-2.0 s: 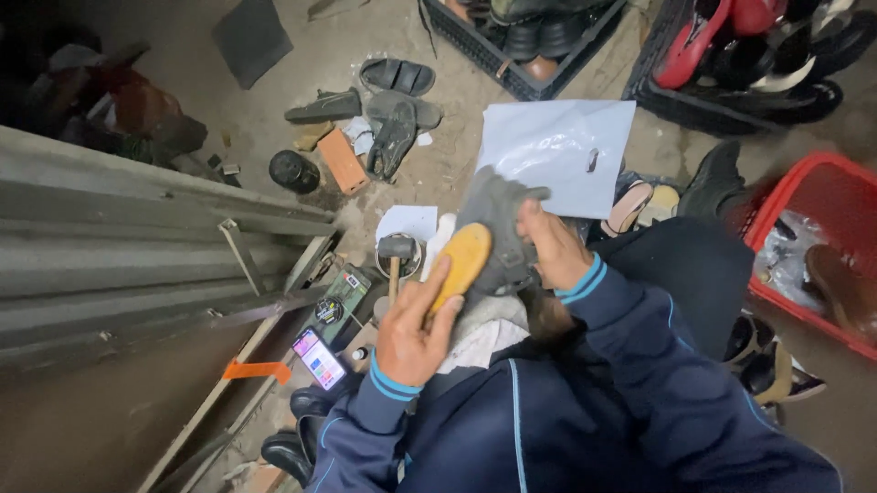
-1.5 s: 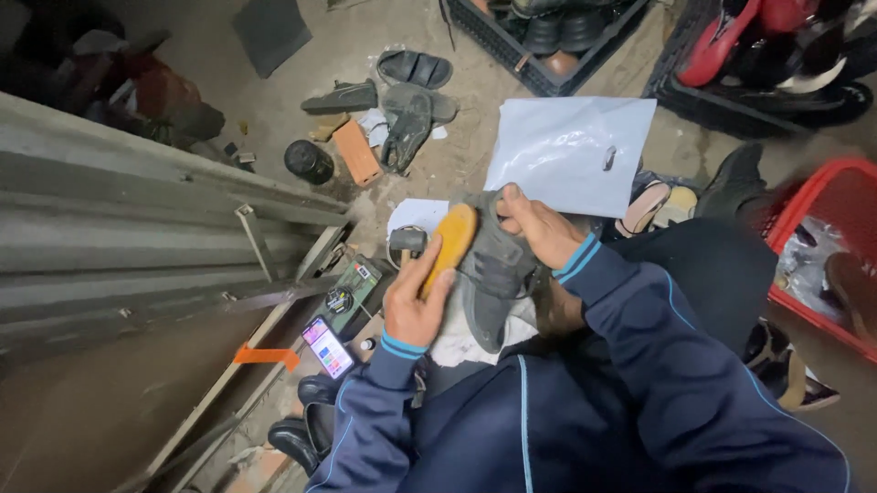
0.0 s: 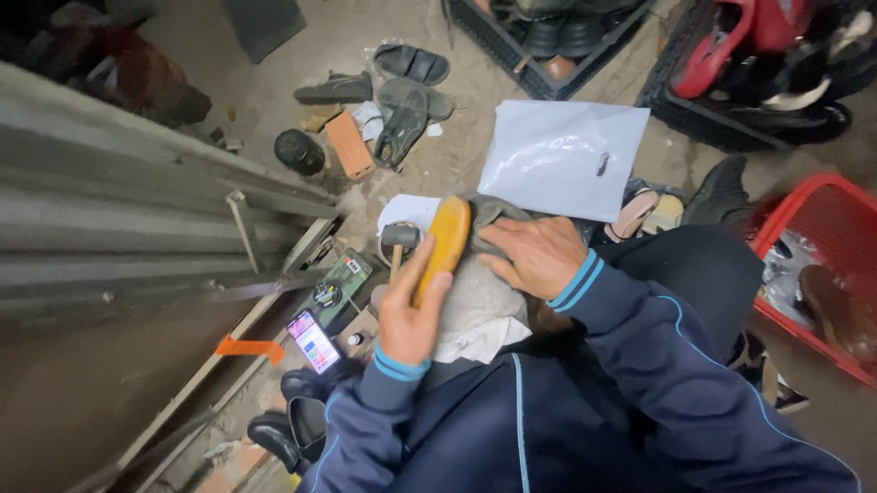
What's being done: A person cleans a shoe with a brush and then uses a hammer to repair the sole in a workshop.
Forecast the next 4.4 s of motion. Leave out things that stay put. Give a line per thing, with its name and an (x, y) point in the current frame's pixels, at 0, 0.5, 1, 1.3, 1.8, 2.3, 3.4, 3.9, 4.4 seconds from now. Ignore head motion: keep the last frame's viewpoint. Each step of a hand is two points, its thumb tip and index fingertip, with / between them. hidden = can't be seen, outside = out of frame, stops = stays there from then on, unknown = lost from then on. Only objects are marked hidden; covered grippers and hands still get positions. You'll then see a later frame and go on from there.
yellow oval shoe brush: (443, 248) (436, 289) (454, 292) (470, 287) (470, 282) (452, 271) (427, 253) (427, 257) (432, 261)
dark grey lace-up sneaker: (493, 227) (492, 232) (493, 235) (482, 235) (480, 243) (489, 256) (472, 268) (494, 275) (497, 278)
left hand: (444, 265)/(427, 231) (441, 308)/(428, 272) (456, 308)/(451, 277) (461, 305)/(458, 272) (463, 305)/(462, 269) (457, 301)/(452, 267) (428, 282)/(424, 248) (433, 284)/(430, 255) (432, 289)/(430, 265)
right hand: (480, 257)/(482, 241) (470, 280)/(483, 272) (466, 286)/(481, 279) (484, 307)/(493, 286) (500, 311)/(506, 290) (490, 290)/(509, 257) (483, 312)/(506, 299) (515, 319)/(532, 310) (518, 320)/(539, 318)

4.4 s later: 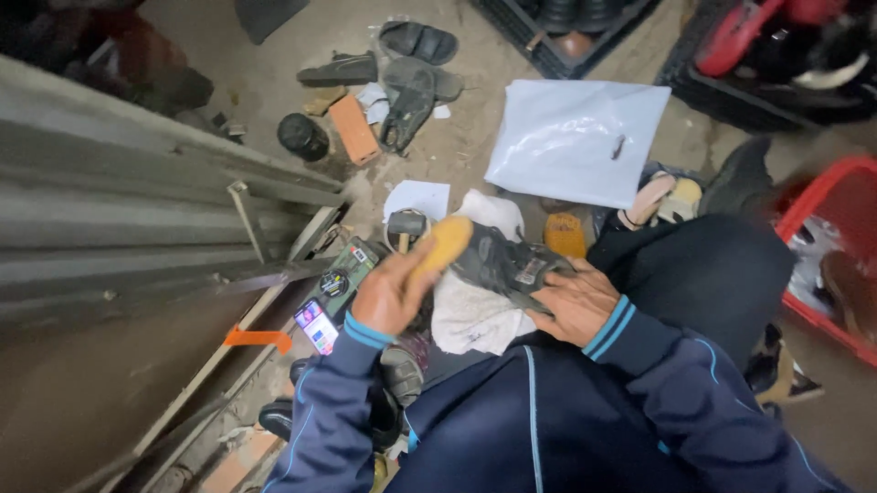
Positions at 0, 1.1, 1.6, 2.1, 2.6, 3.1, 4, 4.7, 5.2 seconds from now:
yellow oval shoe brush: (440, 249) (420, 196) (439, 209) (454, 220) (490, 255) (476, 227) (485, 220) (507, 225) (523, 254)
dark grey lace-up sneaker: (507, 266) (509, 262) (500, 250) (502, 231) (513, 200) (503, 243) (514, 183) (525, 166) (581, 144)
left hand: (440, 279)/(438, 253) (421, 221)/(412, 194) (442, 244)/(433, 210) (453, 251)/(444, 214) (483, 280)/(479, 242) (480, 266)/(475, 228) (487, 257)/(475, 217) (504, 270)/(492, 229) (516, 285)/(509, 244)
right hand: (529, 309)/(550, 307) (530, 308)/(552, 307) (517, 290)/(564, 298) (501, 279)/(524, 269) (521, 260)/(535, 246) (529, 260)/(512, 233) (517, 238)/(521, 220) (540, 234)/(543, 229) (594, 203)/(589, 199)

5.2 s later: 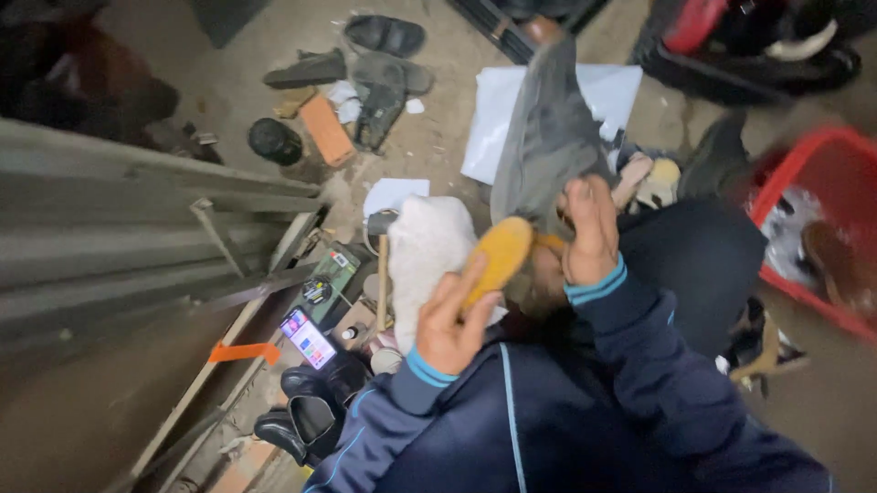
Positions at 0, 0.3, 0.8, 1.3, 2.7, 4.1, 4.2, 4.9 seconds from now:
yellow oval shoe brush: (493, 262) (472, 227) (458, 200) (449, 162) (452, 235) (376, 257) (411, 270) (372, 249)
dark grey lace-up sneaker: (548, 144) (529, 124) (506, 107) (498, 83) (466, 160) (448, 269) (463, 261) (456, 248)
left hand: (488, 293)/(477, 252) (470, 259)/(453, 218) (453, 231)/(433, 185) (451, 207)/(434, 162) (459, 275)/(433, 243) (391, 288)/(372, 259) (402, 291)/(386, 263) (386, 276)/(367, 252)
right hand: (564, 203)/(560, 199) (547, 169)/(532, 172) (524, 158)/(510, 143) (525, 129)/(507, 153) (531, 182)/(474, 192) (472, 299)/(477, 286) (480, 297)/(486, 287) (488, 258)/(503, 273)

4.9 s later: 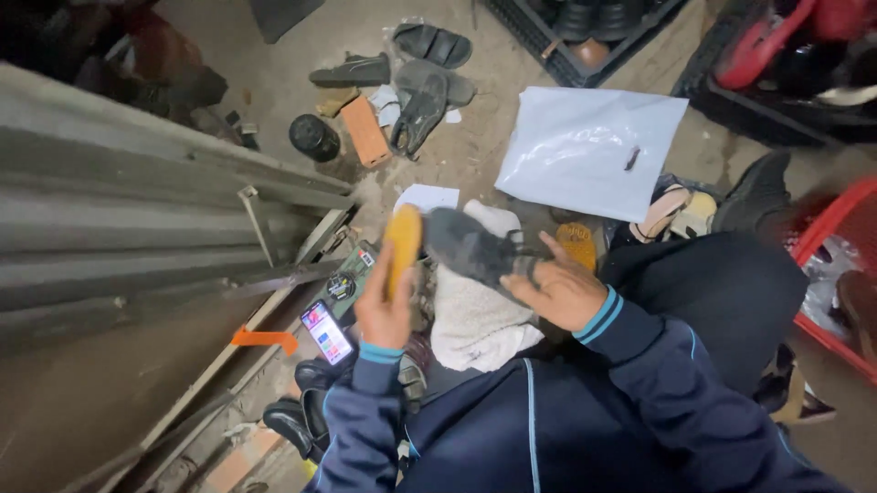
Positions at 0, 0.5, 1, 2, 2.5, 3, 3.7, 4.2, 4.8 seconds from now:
yellow oval shoe brush: (401, 248) (424, 266) (427, 272) (475, 285) (404, 235) (449, 282) (410, 271) (401, 275) (488, 310)
dark grey lace-up sneaker: (482, 253) (478, 260) (472, 257) (465, 239) (492, 242) (493, 251) (484, 263) (493, 266) (491, 260)
left hand: (413, 275)/(396, 251) (428, 291)/(410, 259) (434, 292)/(414, 255) (473, 298)/(460, 259) (424, 260)/(404, 232) (446, 301)/(439, 264) (418, 288)/(404, 254) (408, 293)/(392, 260) (477, 328)/(466, 288)
right hand: (515, 265)/(527, 282) (518, 308)/(524, 255) (539, 281)/(530, 266) (522, 206)/(484, 224) (491, 252)/(485, 257) (484, 312)/(485, 309) (472, 315)/(475, 306) (487, 319)/(505, 314) (484, 305)/(487, 305)

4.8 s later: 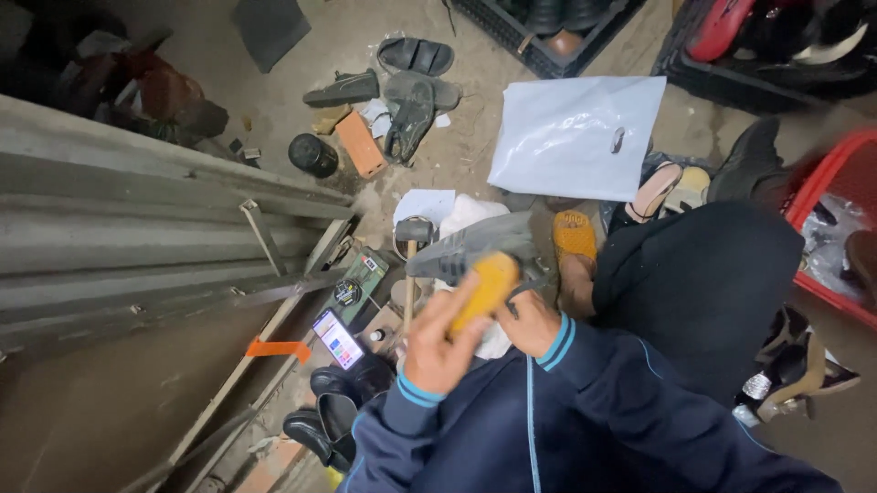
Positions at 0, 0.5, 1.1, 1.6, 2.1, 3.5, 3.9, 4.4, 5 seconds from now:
yellow oval shoe brush: (484, 292) (469, 264) (403, 260) (472, 283) (406, 219) (436, 276) (451, 268) (498, 272) (457, 270)
dark grey lace-up sneaker: (488, 249) (501, 232) (521, 212) (483, 234) (473, 262) (483, 223) (501, 227) (529, 225) (488, 250)
left hand: (475, 310)/(461, 272) (478, 289)/(459, 251) (414, 272)/(393, 246) (466, 298)/(452, 264) (424, 242)/(399, 212) (443, 291)/(421, 259) (457, 283)/(441, 249) (498, 292)/(488, 256) (461, 285)/(442, 249)
right hand: (484, 293)/(488, 294) (493, 268)/(498, 269) (528, 257)/(536, 241) (495, 237)/(487, 197) (483, 242)/(480, 208) (465, 276)/(474, 264) (479, 293)/(500, 285) (513, 289)/(527, 286) (487, 311)/(509, 309)

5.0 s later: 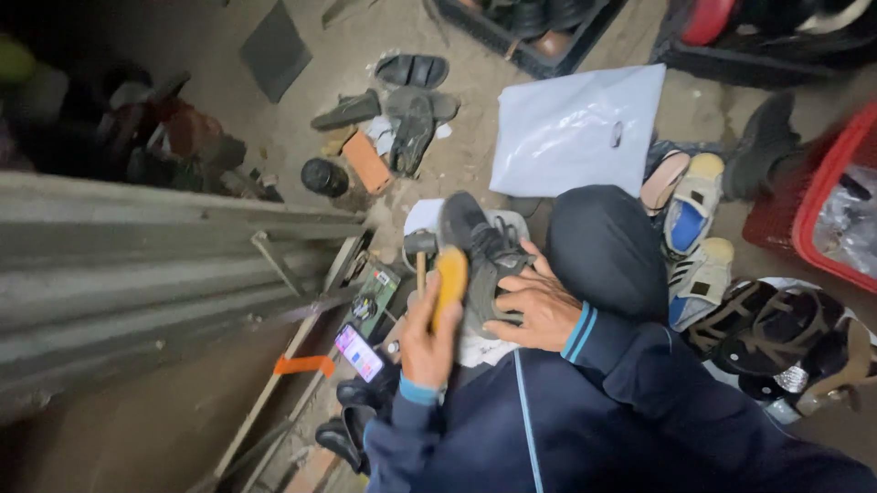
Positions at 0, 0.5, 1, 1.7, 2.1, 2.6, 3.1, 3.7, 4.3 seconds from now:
yellow oval shoe brush: (449, 285) (396, 266) (418, 274) (435, 290) (472, 294) (398, 263) (383, 273) (466, 350) hidden
dark grey lace-up sneaker: (484, 260) (465, 276) (466, 268) (470, 273) (452, 257) (455, 273) (453, 271) (499, 257) (502, 269)
left hand: (455, 300)/(434, 266) (411, 287)/(391, 262) (428, 291)/(407, 262) (449, 302)/(424, 272) (476, 315)/(455, 280) (419, 285)/(397, 259) (400, 293)/(378, 273) (455, 356)/(461, 364) (445, 373)/(446, 376)
right hand: (486, 321)/(509, 317) (481, 329)/(496, 319) (508, 303)/(489, 279) (475, 266)/(478, 262) (516, 235)/(474, 253) (477, 236)/(490, 239) (452, 247)/(484, 237) (523, 309)/(556, 305) (535, 259)/(551, 267)

